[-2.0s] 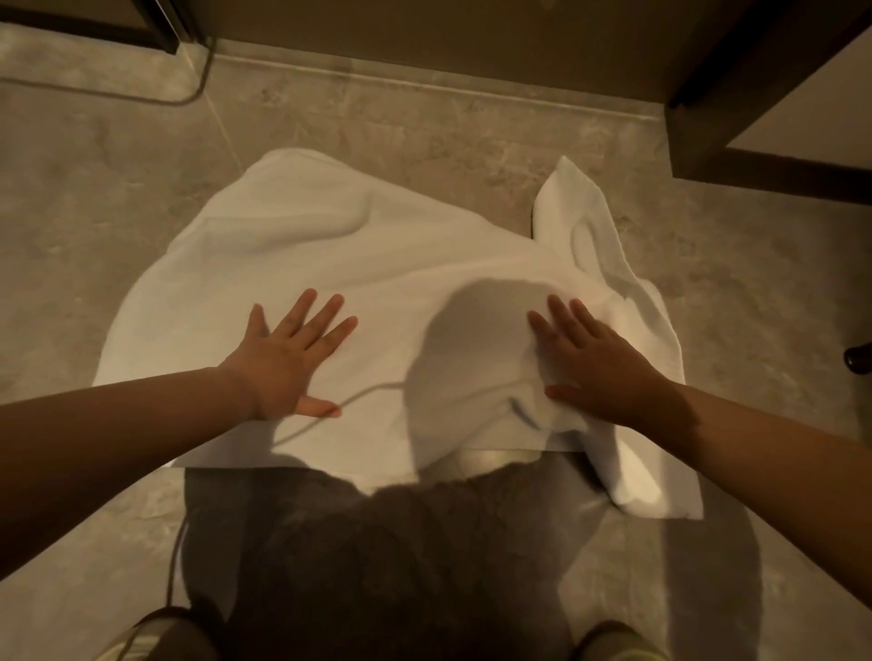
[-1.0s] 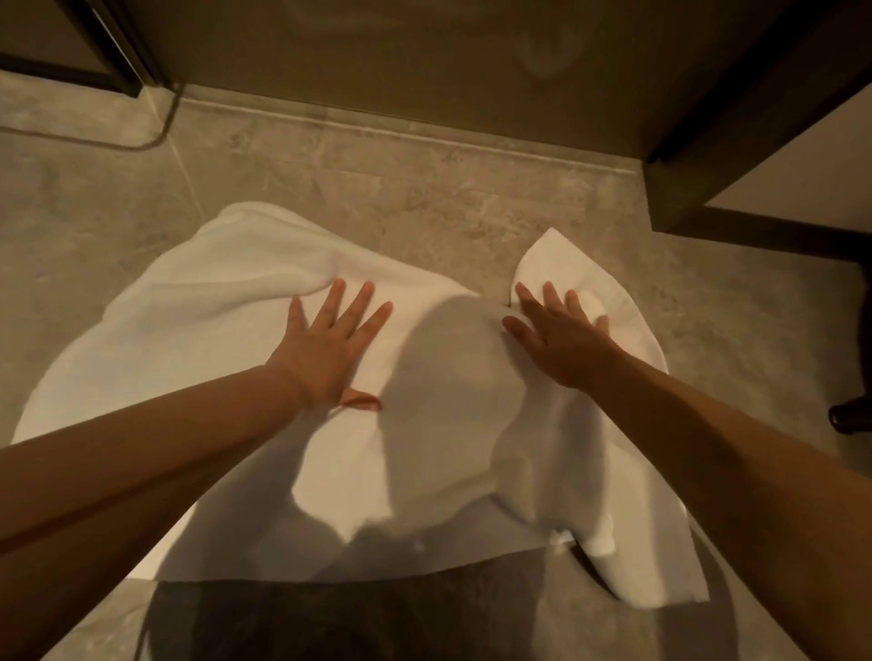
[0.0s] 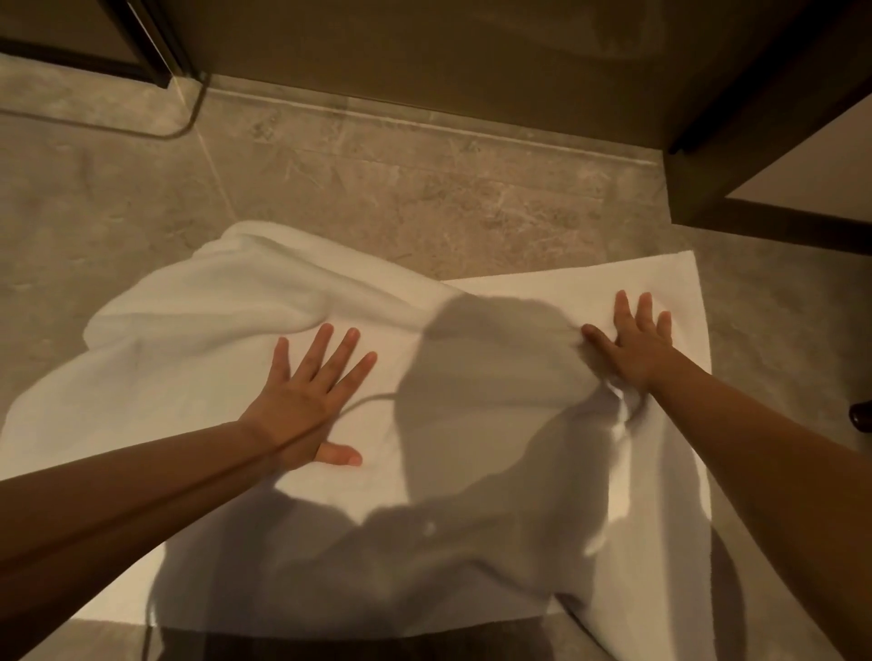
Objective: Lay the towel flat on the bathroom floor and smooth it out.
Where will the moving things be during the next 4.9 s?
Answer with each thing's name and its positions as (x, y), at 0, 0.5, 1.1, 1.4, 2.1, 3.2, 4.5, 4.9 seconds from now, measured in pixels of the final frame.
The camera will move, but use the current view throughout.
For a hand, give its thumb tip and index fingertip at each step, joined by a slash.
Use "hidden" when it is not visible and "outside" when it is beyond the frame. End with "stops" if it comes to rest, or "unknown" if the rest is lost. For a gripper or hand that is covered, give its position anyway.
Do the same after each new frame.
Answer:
white towel: (381, 450) (385, 449) (393, 442) (394, 434) (417, 397) (433, 375) (405, 385) (405, 392)
left hand: (364, 454)/(362, 350) (411, 386)/(406, 298) (403, 422)/(400, 317) (415, 398)/(401, 307) (448, 361)/(435, 275) (306, 262)/(290, 203) (250, 265)/(258, 239) (248, 249)/(258, 250)
right hand: (583, 329)/(616, 296) (566, 355)/(598, 314) (557, 348)/(605, 304) (574, 348)/(620, 307) (588, 365)/(627, 321) (405, 320)/(417, 258) (332, 286)/(320, 247) (334, 294)/(324, 246)

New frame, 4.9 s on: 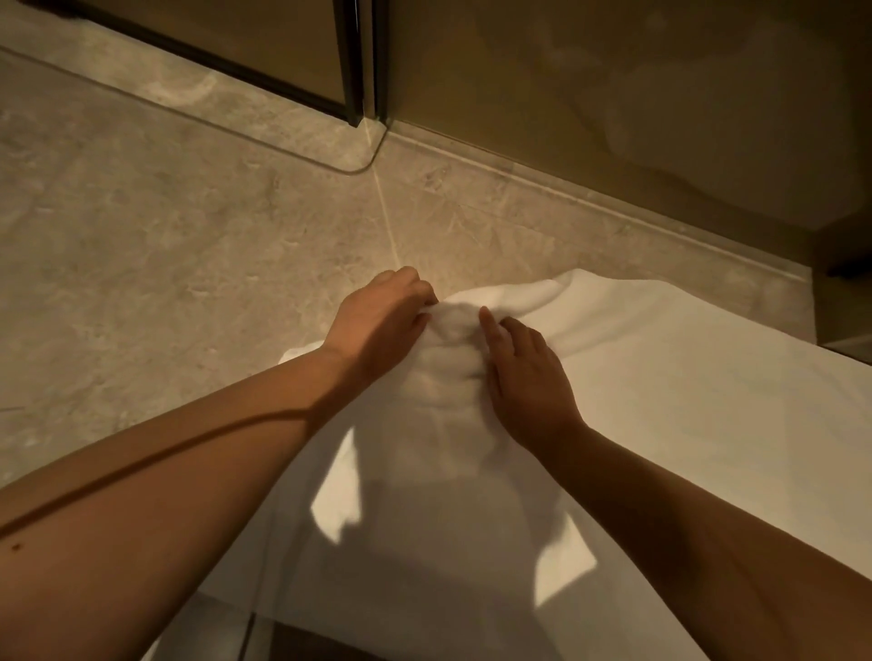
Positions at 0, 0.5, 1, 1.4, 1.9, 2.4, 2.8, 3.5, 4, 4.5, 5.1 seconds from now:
white towel: (561, 484) (560, 475) (562, 476) (560, 457) (560, 435) (558, 434) (555, 438) (498, 418) (537, 432) (537, 444) (533, 454)
left hand: (427, 305)/(432, 305) (429, 317)/(431, 315) (417, 307)/(419, 303) (397, 242)/(402, 236) (415, 319)/(410, 267) (428, 361)/(425, 301) (421, 359)/(418, 299) (619, 567)/(654, 509) outside/(732, 647) (513, 469)/(505, 394) (481, 477)/(472, 392)
right hand: (492, 360)/(490, 312) (480, 368)/(489, 318) (477, 368)/(488, 318) (471, 368)/(486, 316) (470, 370)/(488, 316) (472, 386)/(507, 329) (467, 388)/(500, 329) (679, 555)/(722, 506) outside (670, 545)/(726, 502) (645, 542)/(703, 496)

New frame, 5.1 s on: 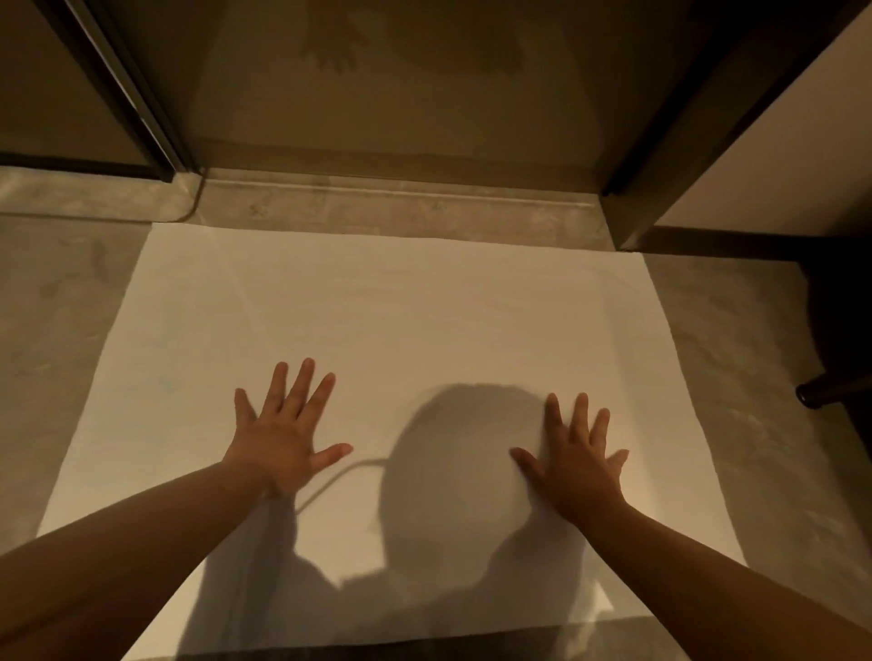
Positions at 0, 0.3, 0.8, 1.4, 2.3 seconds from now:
white towel: (395, 406) (402, 407) (412, 409) (411, 409) (414, 400)
left hand: (349, 439)/(326, 372) (344, 445)/(323, 371) (347, 459)/(334, 380) (360, 452)/(343, 375) (370, 401)/(359, 344)
right hand: (513, 447)/(553, 395) (509, 444)/(550, 393) (521, 448)/(567, 400) (481, 441)/(515, 377) (470, 399)/(500, 344)

